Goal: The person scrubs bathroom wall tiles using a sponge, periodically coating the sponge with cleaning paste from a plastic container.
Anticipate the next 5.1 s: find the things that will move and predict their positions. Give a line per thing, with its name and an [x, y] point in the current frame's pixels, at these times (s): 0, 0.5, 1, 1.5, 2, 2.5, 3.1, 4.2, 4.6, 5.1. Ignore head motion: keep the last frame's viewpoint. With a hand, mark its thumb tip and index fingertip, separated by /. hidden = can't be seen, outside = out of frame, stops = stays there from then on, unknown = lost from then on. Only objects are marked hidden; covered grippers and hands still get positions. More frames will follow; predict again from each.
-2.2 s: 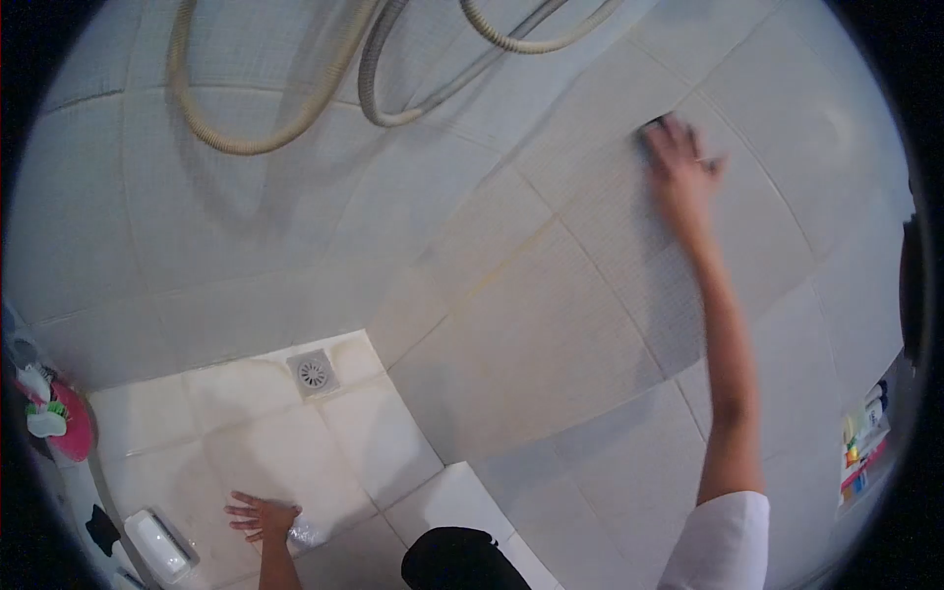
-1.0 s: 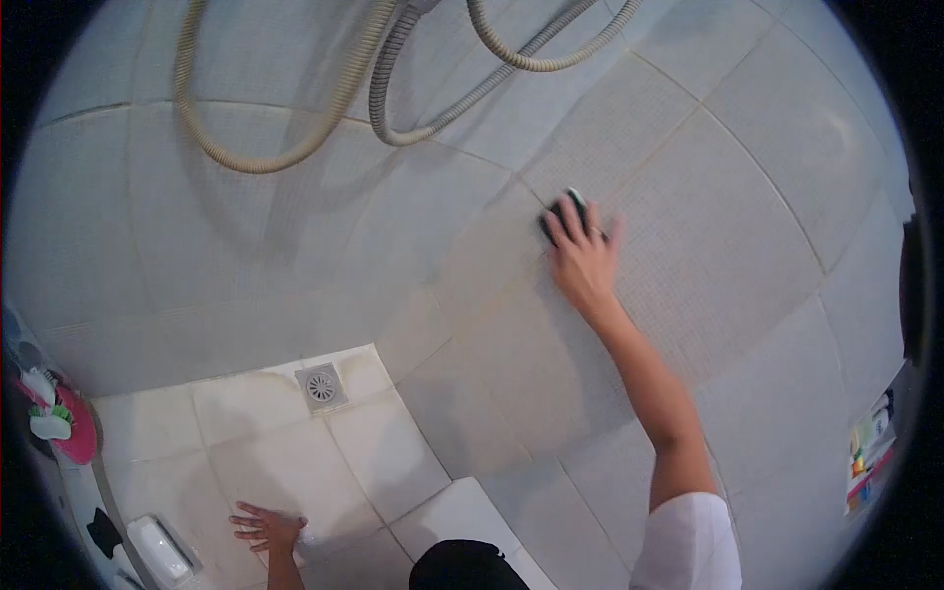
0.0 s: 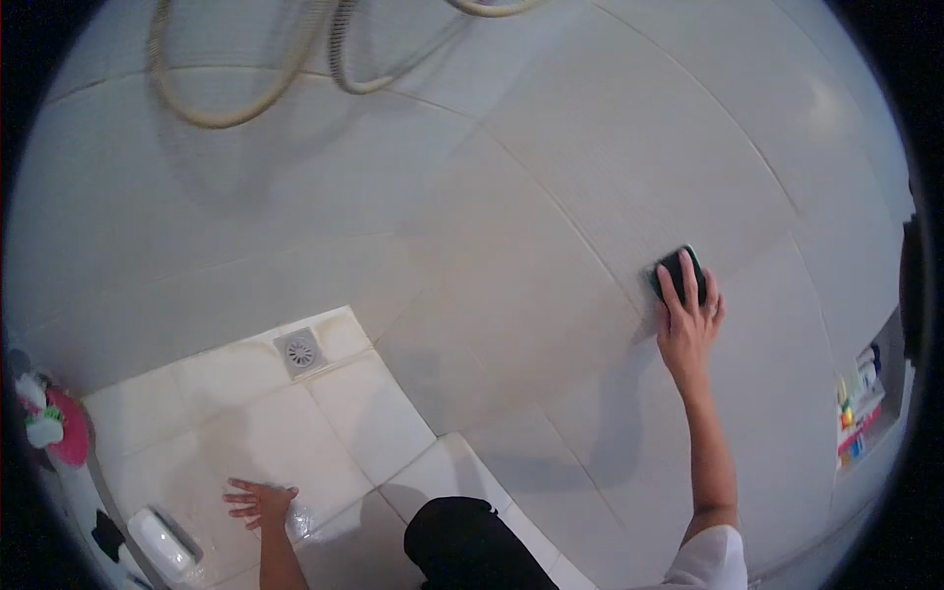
dark green scouring sponge: [680, 277] [586, 210] [598, 301] [657, 318] [554, 178] [732, 191] [469, 248] [392, 187] [340, 147] [378, 398]
right hand: [666, 296]/[660, 263] [581, 234]/[577, 205] [603, 316]/[592, 290] [652, 333]/[647, 307] [551, 212]/[544, 184] [709, 203]/[717, 172] [476, 268]/[463, 246] [369, 201]/[396, 176] [315, 178]/[312, 146] [366, 408]/[370, 388]

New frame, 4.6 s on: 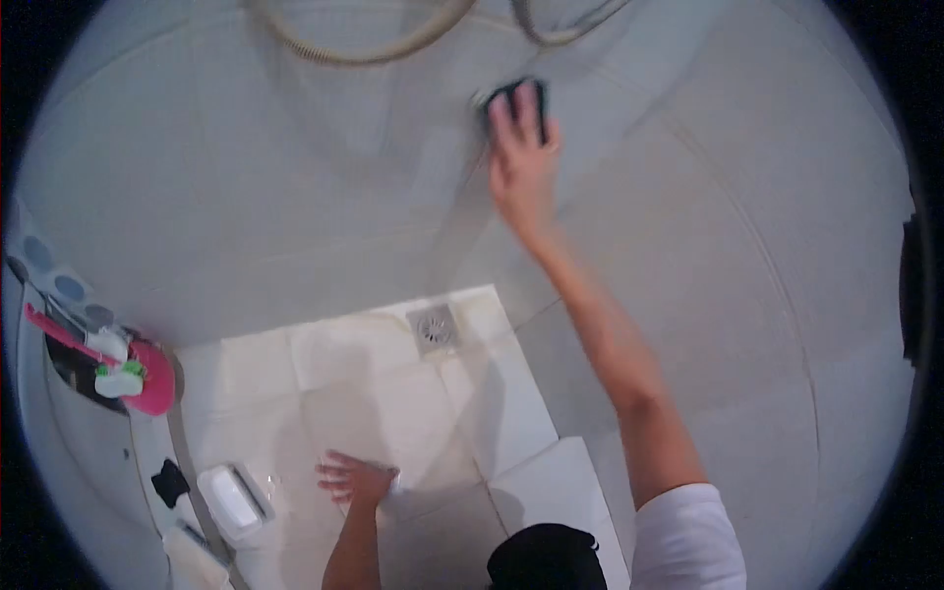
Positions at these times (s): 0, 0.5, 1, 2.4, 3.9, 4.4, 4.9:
dark green scouring sponge: [515, 111] [508, 389] [468, 344] [446, 437] [180, 558] [197, 582] [413, 417]
left hand: [395, 472]/[322, 456] [396, 470]/[325, 453] [397, 470]/[326, 454] [327, 579]/[320, 555] [281, 582]/[284, 571] outside/[278, 575] [318, 533]/[316, 511]
right hand: [483, 144]/[481, 106] [494, 398]/[503, 376] [454, 355]/[460, 333] [465, 421]/[435, 428] [197, 569]/[183, 561] [211, 577]/[203, 571] [421, 418]/[410, 405]

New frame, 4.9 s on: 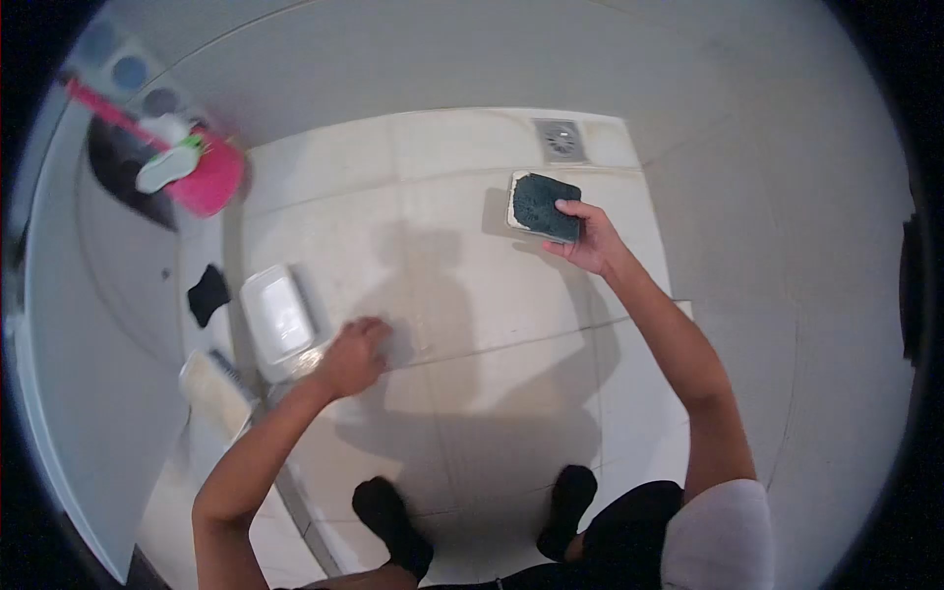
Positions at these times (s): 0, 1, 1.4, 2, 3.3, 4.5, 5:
dark green scouring sponge: [544, 206] [553, 122] [574, 116] [532, 125] [621, 172] [708, 105] [694, 124]
left hand: [383, 360]/[388, 329] [427, 285]/[414, 241] stops
right hand: [556, 205]/[541, 194] [568, 137]/[550, 111] [576, 135]/[565, 109] [537, 128]/[527, 121] [623, 184]/[607, 161] [718, 139]/[711, 117] [698, 143]/[693, 123]

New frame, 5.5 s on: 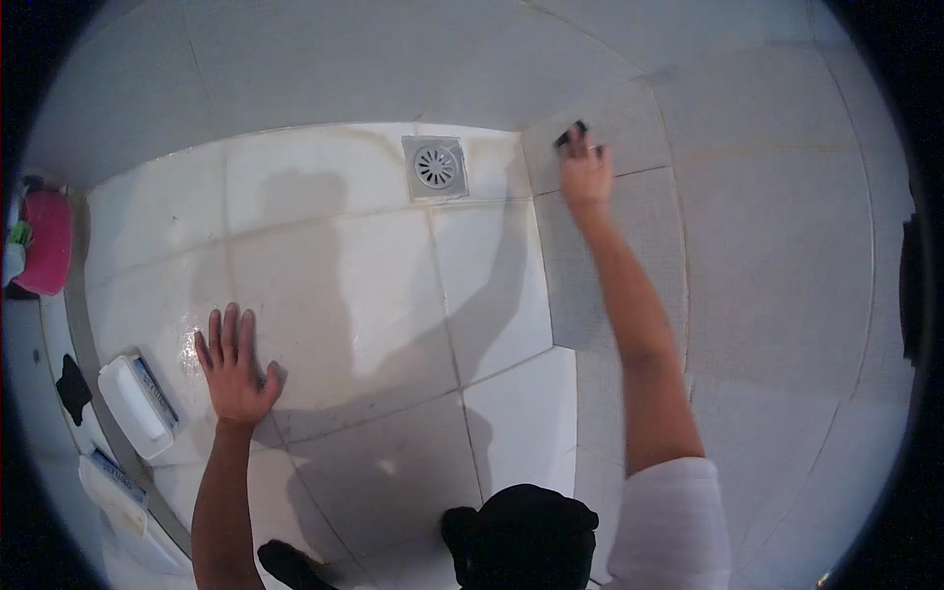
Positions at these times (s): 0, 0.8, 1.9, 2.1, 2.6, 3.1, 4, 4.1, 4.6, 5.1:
dark green scouring sponge: [574, 140] [561, 86] outside [539, 40] outside [801, 57] [681, 78] [686, 103] [640, 61] [834, 73]
right hand: [581, 157]/[584, 132] [575, 69]/[577, 66] [393, 0]/outside [505, 12]/[559, 16] [538, 0]/outside [766, 79]/[766, 59] [672, 111]/[670, 94] [680, 125]/[678, 106] [629, 56]/[662, 63] [823, 96]/[827, 79]

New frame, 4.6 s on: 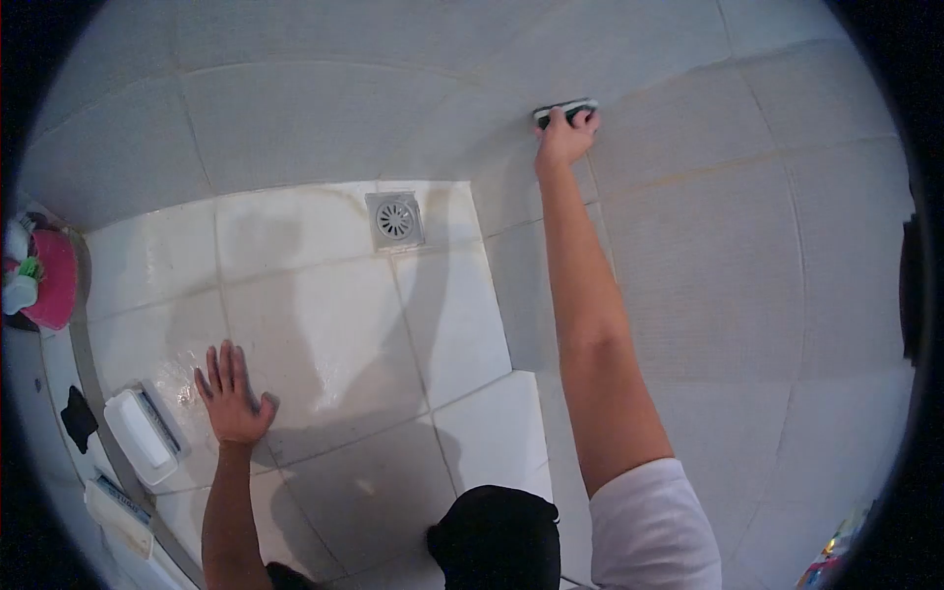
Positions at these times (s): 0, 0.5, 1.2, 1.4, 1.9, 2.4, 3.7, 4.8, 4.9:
dark green scouring sponge: [565, 112] [742, 91] [623, 236] [637, 196] [637, 212] [624, 201] [537, 267] [525, 372] [498, 381]
right hand: [554, 110]/[586, 110] [730, 116]/[735, 100] [626, 247]/[620, 226] [634, 227]/[633, 205] [626, 235]/[630, 213] [620, 243]/[625, 222] [528, 299]/[530, 270] [523, 381]/[519, 359] [499, 387]/[500, 368]

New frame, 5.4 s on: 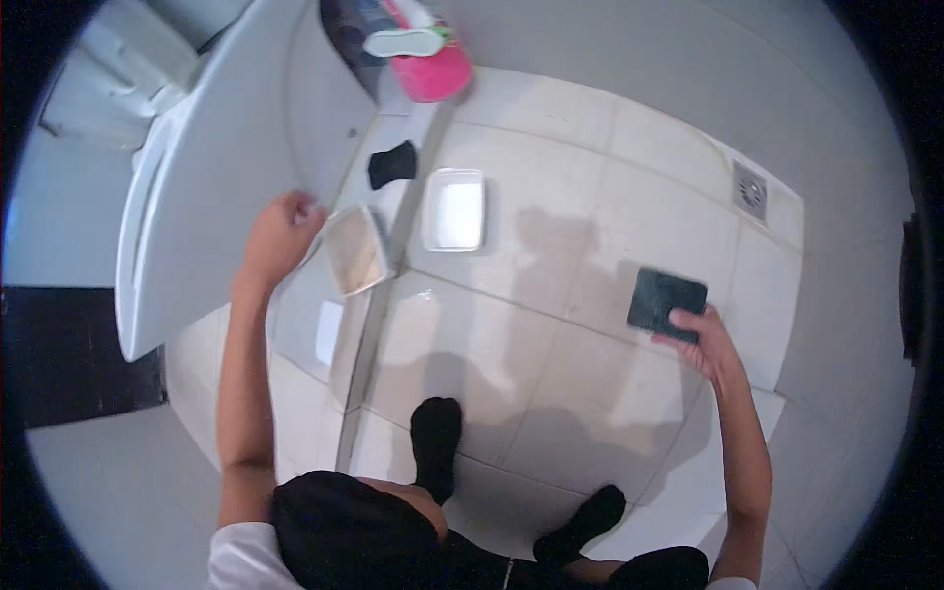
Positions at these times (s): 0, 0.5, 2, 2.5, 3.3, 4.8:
dark green scouring sponge: [667, 305] [581, 319] [558, 289] [570, 297] [825, 331] [860, 237]
plastic tub of beige cleaning paste: [357, 249] [366, 243] [533, 324] [530, 329] [569, 311] [562, 317]
left hand: [337, 220]/[328, 205] [347, 262]/[345, 265] [512, 336]/[501, 324] [504, 336]/[493, 325] [548, 300]/[546, 294] [595, 212]/[592, 159]
right hand: [674, 309]/[666, 294] [583, 327]/[580, 307] [567, 288]/[579, 256] [582, 300]/[582, 269] [808, 354]/[826, 315] [862, 262]/[864, 235]

